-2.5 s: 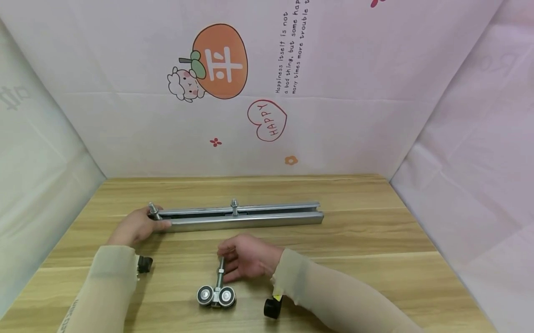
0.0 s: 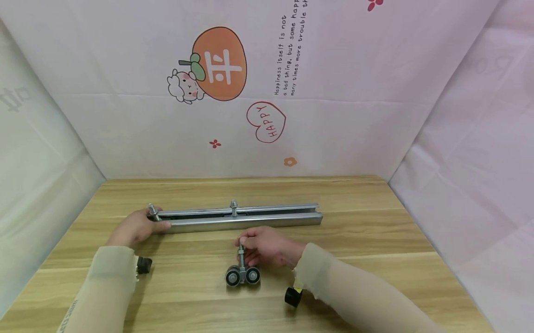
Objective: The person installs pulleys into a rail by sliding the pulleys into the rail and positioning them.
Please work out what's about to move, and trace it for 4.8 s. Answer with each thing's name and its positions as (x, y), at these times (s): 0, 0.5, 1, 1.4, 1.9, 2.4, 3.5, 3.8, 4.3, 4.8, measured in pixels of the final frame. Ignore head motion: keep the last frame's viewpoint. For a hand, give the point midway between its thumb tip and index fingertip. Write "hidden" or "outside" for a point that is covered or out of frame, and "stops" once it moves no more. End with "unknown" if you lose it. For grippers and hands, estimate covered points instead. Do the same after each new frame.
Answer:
four-wheel metal pulley with bolt: (243, 273) (258, 257) (265, 250) (264, 250) (271, 246) (287, 241) (326, 232) (337, 230) (351, 226) (351, 214)
right hand: (242, 243) (258, 231) (265, 232) (265, 238) (273, 232) (288, 225) (330, 215) (341, 210) (356, 205) (360, 197)

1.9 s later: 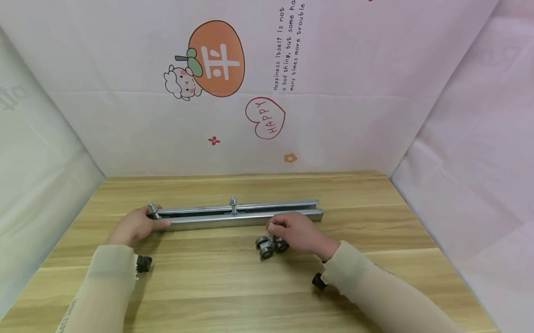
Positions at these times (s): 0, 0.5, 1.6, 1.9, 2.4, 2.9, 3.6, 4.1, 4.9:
four-wheel metal pulley with bolt: (271, 244) (287, 239) (327, 229) (338, 227) (352, 223) (352, 211) (341, 208) (330, 209) (320, 209)
right hand: (273, 229) (288, 223) (331, 212) (342, 207) (357, 201) (362, 194) (351, 193) (338, 194) (324, 195)

